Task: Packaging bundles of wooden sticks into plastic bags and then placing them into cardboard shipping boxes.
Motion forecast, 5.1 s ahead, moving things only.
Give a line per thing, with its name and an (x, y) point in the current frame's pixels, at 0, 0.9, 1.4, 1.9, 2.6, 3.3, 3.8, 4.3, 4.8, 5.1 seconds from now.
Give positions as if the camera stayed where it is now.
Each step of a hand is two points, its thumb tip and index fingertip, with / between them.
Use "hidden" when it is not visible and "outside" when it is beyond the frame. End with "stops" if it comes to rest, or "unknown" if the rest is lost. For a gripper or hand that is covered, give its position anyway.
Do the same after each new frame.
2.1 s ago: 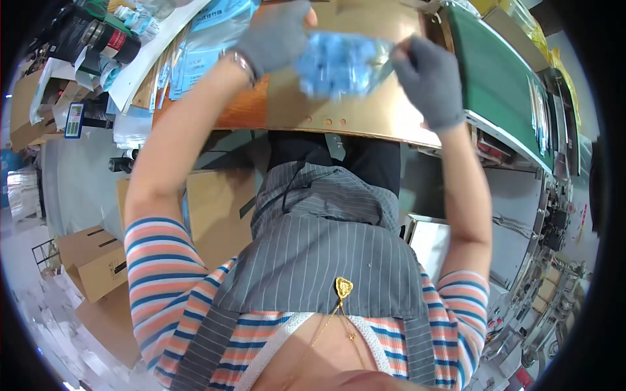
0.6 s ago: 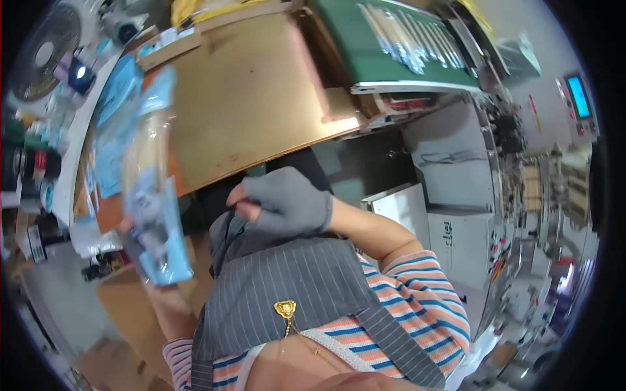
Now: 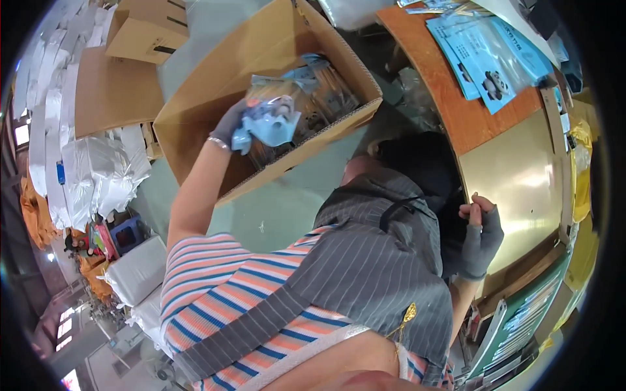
bundle of wrapped wooden sticks: hidden (540, 298) (540, 298) (540, 298) (540, 298) (540, 298) (540, 298) (546, 263) (531, 219) (532, 215)
left hand: (255, 97)/(268, 101) (575, 285)/(555, 295) unknown
right hand: (477, 206)/(473, 198) (455, 188)/(485, 190) (452, 206)/(484, 201) (454, 208)/(487, 204) (450, 206)/(485, 202) (449, 205)/(484, 200) (449, 206)/(483, 197) (537, 231)/(548, 252) (539, 217)/(536, 217) (488, 247)/(496, 253)

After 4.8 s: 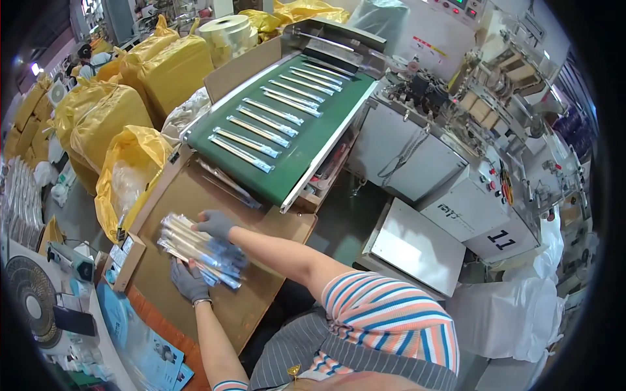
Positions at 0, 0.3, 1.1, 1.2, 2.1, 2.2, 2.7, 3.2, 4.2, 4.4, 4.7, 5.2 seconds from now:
bundle of wrapped wooden sticks: (202, 251) (200, 248) (200, 248) (200, 248) (200, 248) (200, 248) (200, 248) (200, 248) (186, 268) (200, 247) (202, 267) (172, 304)
left hand: (192, 261)/(177, 257) (192, 260)/(174, 258) (194, 255)/(176, 253) (195, 254)/(177, 254) (205, 251)/(186, 258) (203, 257)/(188, 265) (238, 302)/(214, 299) (241, 326)/(227, 325) (167, 269)/(162, 268) (192, 240)/(179, 243) (188, 248)/(191, 255) (198, 301)/(167, 286)
right hand: (195, 228)/(200, 218) (260, 270)/(257, 252) (262, 268)/(260, 250) (261, 267)/(258, 249) (259, 260)/(256, 241) (256, 269)/(251, 249) (255, 262)/(253, 244) (243, 228)/(237, 194) (172, 220)/(176, 201) (188, 200)/(202, 189) (193, 247)/(194, 252) (188, 303)/(155, 270)

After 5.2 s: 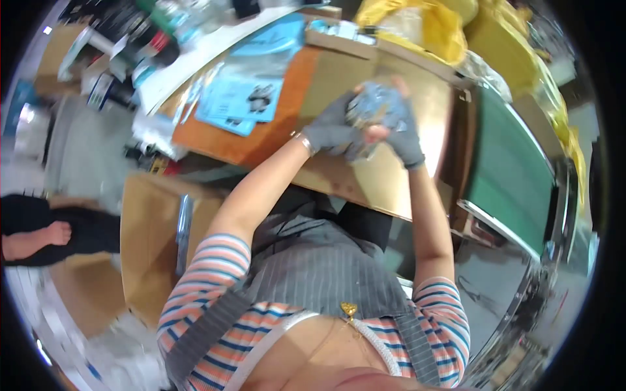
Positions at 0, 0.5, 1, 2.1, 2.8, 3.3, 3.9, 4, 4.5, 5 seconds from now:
bundle of wrapped wooden sticks: (375, 112) (368, 129) (349, 131) (330, 206) (290, 176) (314, 179) (366, 157) (370, 157) (309, 192) (246, 217)
blue panda plastic bag: (254, 76) (254, 76) (254, 76) (254, 76) (258, 72) (266, 77) (270, 127) (290, 148) (313, 170) (247, 178)
left hand: (373, 139)/(372, 100) (365, 165)/(372, 118) (351, 167)/(357, 130) (239, 111)/(237, 114) (263, 92)/(261, 93) (302, 103)/(301, 107) (343, 155)/(331, 148) (342, 171)/(331, 166) (311, 153)/(289, 133) (194, 183)/(194, 175)
right hand: (373, 130)/(389, 86) (350, 153)/(376, 97) (331, 151)/(353, 101) (342, 148)/(338, 159) (287, 129)/(288, 139) (311, 126)/(300, 116) (380, 131)/(374, 129) (397, 137)/(392, 135) (351, 123)/(343, 108) (232, 82)/(224, 87)

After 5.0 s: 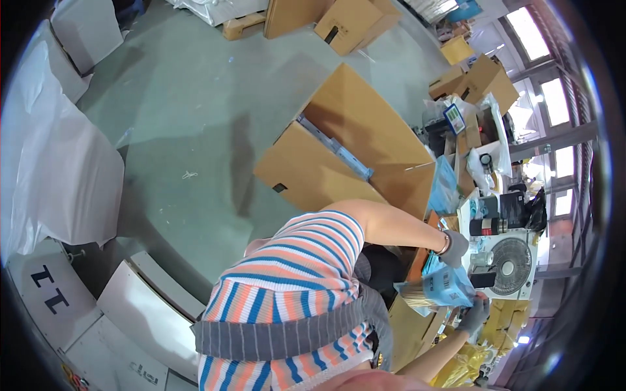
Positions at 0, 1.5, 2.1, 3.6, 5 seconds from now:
bundle of wrapped wooden sticks: (430, 291) (425, 333) (421, 333) (444, 309) (372, 177)
blue panda plastic bag: (437, 290) (428, 333) (424, 336) (424, 318) (351, 163)
left hand: (453, 265)/(448, 257) (332, 13)/outside (380, 114)/(371, 114) (427, 305)/(420, 320) (432, 209)/(432, 203)
right hand: (478, 298)/(478, 294) (463, 349)/(465, 345) (456, 357)/(458, 353) (434, 315)/(431, 312) (412, 329)/(418, 325)

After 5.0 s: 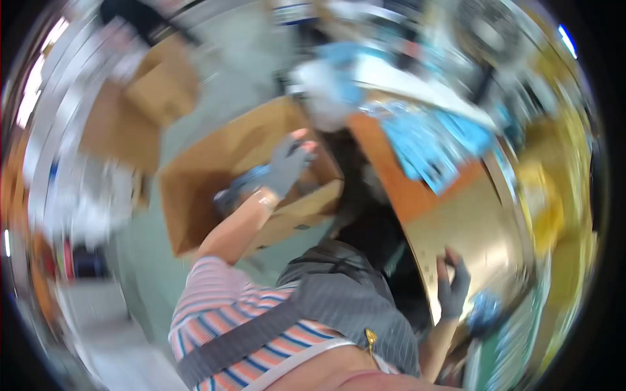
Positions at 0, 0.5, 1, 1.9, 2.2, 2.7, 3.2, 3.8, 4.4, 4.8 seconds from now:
bundle of wrapped wooden sticks: (492, 306) (479, 309) (481, 257) (483, 285) (488, 248) (479, 254) (477, 257) (511, 234) (481, 249) (424, 275)
left hand: (307, 147)/(306, 135) (469, 242)/(466, 236) (481, 251)/(481, 230) (369, 46)/(363, 41) (424, 117)/(426, 108) (474, 238)/(469, 221) (493, 234)/(478, 231) (506, 262)/(520, 221) (469, 271)/(485, 245) (439, 264)/(441, 266)
right hand: (442, 258)/(449, 241) (495, 276)/(508, 272) (510, 261)/(513, 261) (441, 261)/(450, 254) (501, 266)/(517, 263) (521, 270)/(531, 267) (500, 256)/(496, 270) (505, 246)/(507, 237) (476, 252)/(494, 232) (457, 241)/(448, 238)

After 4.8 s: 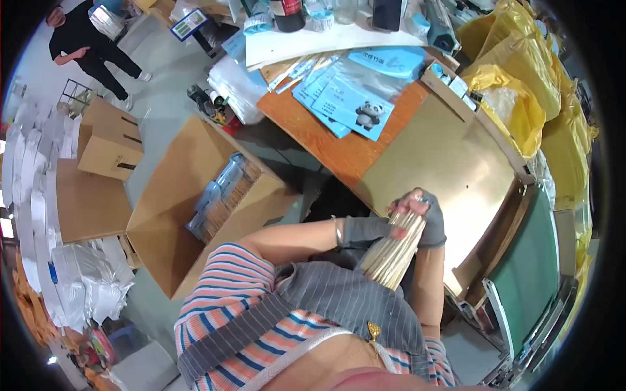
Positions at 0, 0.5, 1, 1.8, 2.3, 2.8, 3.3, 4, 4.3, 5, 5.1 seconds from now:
bundle of wrapped wooden sticks: (394, 246) (396, 239) (399, 235) (403, 245) (397, 251) (395, 255) (396, 264) (383, 258) (378, 257) (408, 239) (403, 240)
blue panda plastic bag: (369, 91) (369, 91) (369, 91) (369, 91) (375, 95) (378, 100) (374, 110) (423, 206) (397, 244) (407, 252) (399, 256)
blue panda plastic bag: hidden hidden hidden hidden hidden (369, 106) (365, 117) (370, 124) (374, 111) stops
left hand: (403, 234)/(410, 232) (354, 115)/(348, 111) (226, 7)/(211, 11) (340, 126)/(342, 114) (343, 117)/(336, 117) (348, 111)/(351, 107) (362, 102)/(350, 99) (403, 239)/(398, 229) (381, 276)/(377, 268) (398, 224)/(418, 237) (395, 213)/(409, 228)
right hand: (415, 204)/(406, 202) (413, 197)/(409, 203) (415, 194)/(408, 199) (422, 206)/(415, 209) (423, 207)/(416, 211) (423, 214)/(415, 219) (427, 226)/(418, 223) (421, 212)/(408, 204) (400, 278)/(403, 273) (412, 251)/(410, 246) (374, 268)/(372, 261)

